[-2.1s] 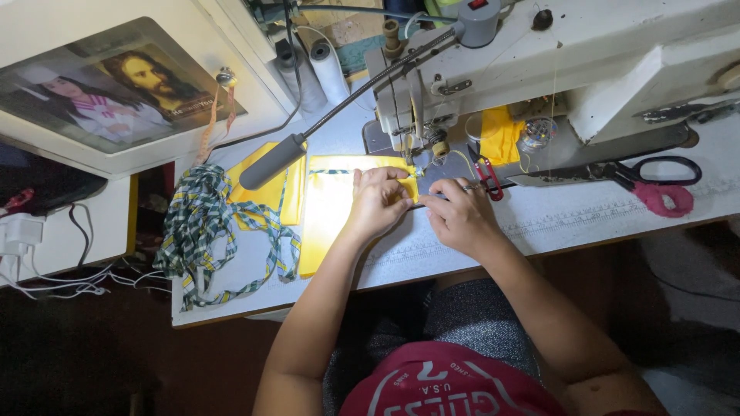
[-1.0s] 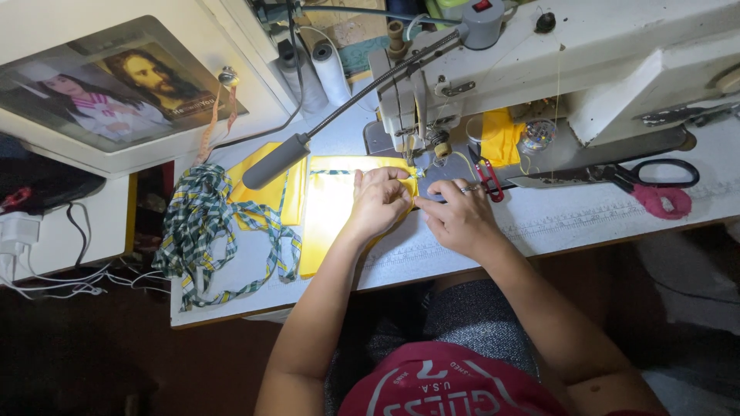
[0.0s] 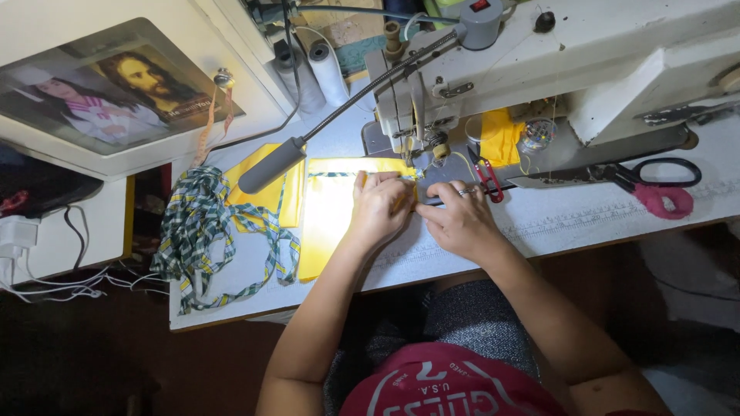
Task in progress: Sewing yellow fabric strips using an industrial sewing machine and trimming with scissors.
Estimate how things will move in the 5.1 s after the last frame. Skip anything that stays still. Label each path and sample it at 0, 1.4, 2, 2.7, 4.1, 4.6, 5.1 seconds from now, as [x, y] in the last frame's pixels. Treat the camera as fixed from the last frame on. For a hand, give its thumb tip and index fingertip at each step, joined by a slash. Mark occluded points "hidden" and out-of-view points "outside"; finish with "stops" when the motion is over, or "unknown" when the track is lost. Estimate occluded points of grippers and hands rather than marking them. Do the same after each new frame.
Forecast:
yellow fabric piece with plaid trim: [342, 208] [339, 206] [340, 205] [340, 203] [339, 194] [336, 185] [335, 183]
left hand: [413, 201]/[410, 199] [408, 195]/[407, 188] [410, 198]/[410, 186] [410, 195]/[410, 185] [407, 184]/[409, 177] [406, 182]/[407, 174] [407, 181]/[405, 173]
right hand: [433, 216]/[419, 211] [438, 212]/[418, 207] [432, 215]/[415, 205] [431, 212]/[415, 201] [429, 200]/[417, 189] [428, 196]/[416, 183] [429, 195]/[414, 183]

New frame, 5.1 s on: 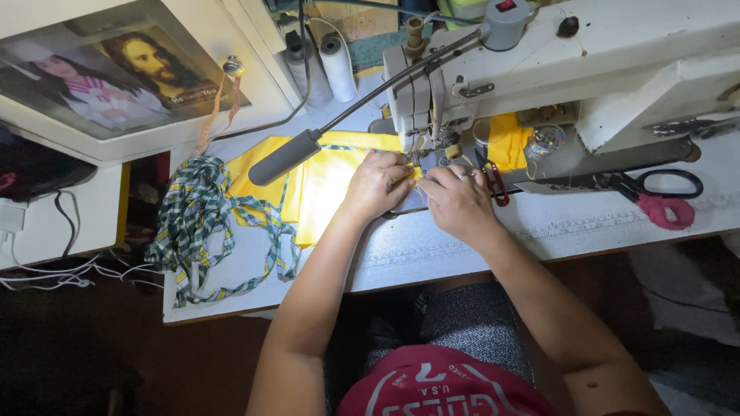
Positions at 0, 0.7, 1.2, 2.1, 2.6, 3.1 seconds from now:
left hand: [413, 181]/[412, 172] [411, 170]/[403, 158] [410, 168]/[402, 156] [407, 161]/[400, 148] [409, 166]/[401, 150] [403, 158]/[388, 127]
right hand: [436, 195]/[421, 183] [674, 143]/[679, 125] [654, 140]/[669, 115] [662, 140]/[653, 140] [658, 144]/[655, 138] [654, 145]/[668, 128]

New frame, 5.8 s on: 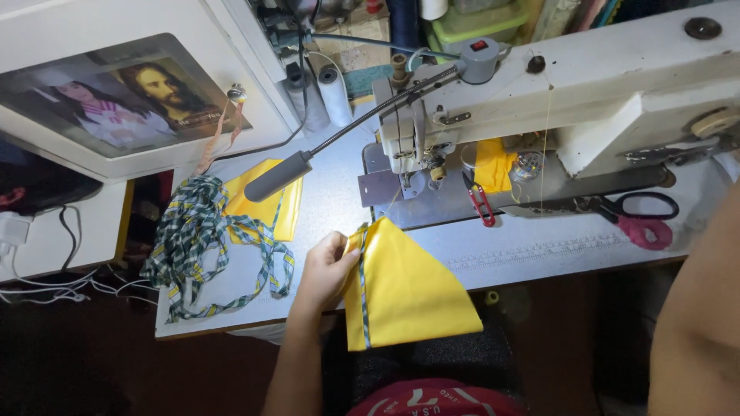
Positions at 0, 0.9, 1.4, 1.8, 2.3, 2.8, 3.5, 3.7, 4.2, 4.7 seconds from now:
yellow fabric piece with plaid trim: [405, 289] [376, 293] [375, 294] [374, 293] [368, 292] [368, 291] [367, 295] [363, 302] [352, 294] [358, 280]
large scissors with pink and black handles: [599, 206] [599, 206] [599, 206] [599, 206] [599, 206] [599, 206] [599, 206] [599, 206] [596, 206] [587, 231]
red thread snips: [479, 201] [425, 217] [372, 219] [441, 192] [450, 193] [459, 193] stops
left hand: [356, 252]/[354, 254] [333, 265]/[347, 237] [332, 267]/[338, 230] [328, 265]/[317, 220] [330, 266]/[337, 250] [332, 263]/[340, 265] [351, 272]/[340, 255] [348, 267]/[355, 271] [332, 261]/[346, 259] [366, 246]/[358, 230]

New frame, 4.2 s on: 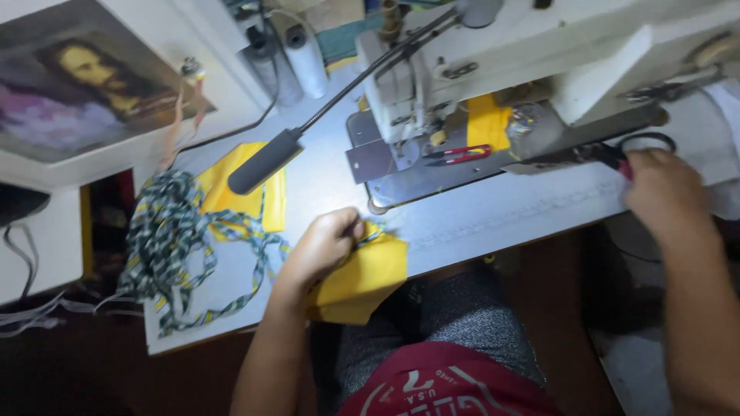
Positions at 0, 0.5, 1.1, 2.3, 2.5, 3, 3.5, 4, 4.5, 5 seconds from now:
yellow fabric piece with plaid trim: [363, 275] [366, 260] [363, 259] [352, 263] stops
large scissors with pink and black handles: [595, 151] [585, 177] [490, 269] [451, 265] [444, 263] [435, 263] [434, 264] [457, 259] [436, 257] [439, 259]
left hand: [336, 244]/[351, 240] [370, 222]/[359, 207] [370, 228]/[357, 202] [368, 231]/[351, 201] [368, 232]/[350, 201] [367, 231]/[348, 202] [365, 229]/[346, 204] [359, 229]/[340, 225] stops
right hand: [631, 180]/[630, 163] [613, 231]/[627, 228] [519, 323]/[537, 307] [469, 315]/[487, 296] [464, 314]/[479, 295] [445, 314]/[472, 302] [446, 310]/[467, 307] [474, 309]/[498, 301] [449, 302]/[468, 298] [458, 303]/[480, 298]

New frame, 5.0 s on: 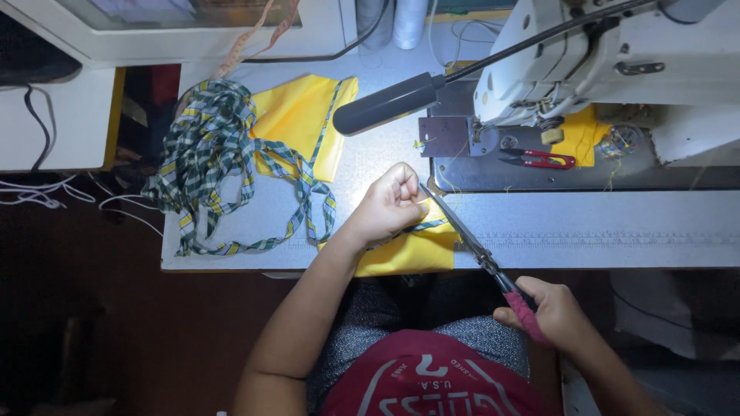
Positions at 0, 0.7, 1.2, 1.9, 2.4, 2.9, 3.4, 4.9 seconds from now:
yellow fabric piece with plaid trim: [408, 245] [390, 249] [391, 249] [389, 247] [385, 247] [386, 246] [385, 245] [409, 245]
large scissors with pink and black handles: [488, 262] [588, 207] [664, 271] [692, 213] [686, 220] stops
small yellow fabric scraps: hidden [436, 201] [436, 201] [436, 201] [450, 221] [464, 240] hidden hidden
left hand: [423, 209]/[412, 197] [382, 219]/[391, 221] [383, 218]/[392, 223] [381, 218]/[390, 221] [380, 214]/[388, 220] [379, 213]/[388, 219] [380, 212]/[387, 216] [397, 208]/[401, 191]
right hand: [495, 312]/[519, 314] [560, 264]/[613, 252] [616, 284]/[654, 295] [634, 199]/[665, 191] [423, 217]/[417, 186] [470, 224]/[483, 196] [461, 268]/[458, 241] unknown

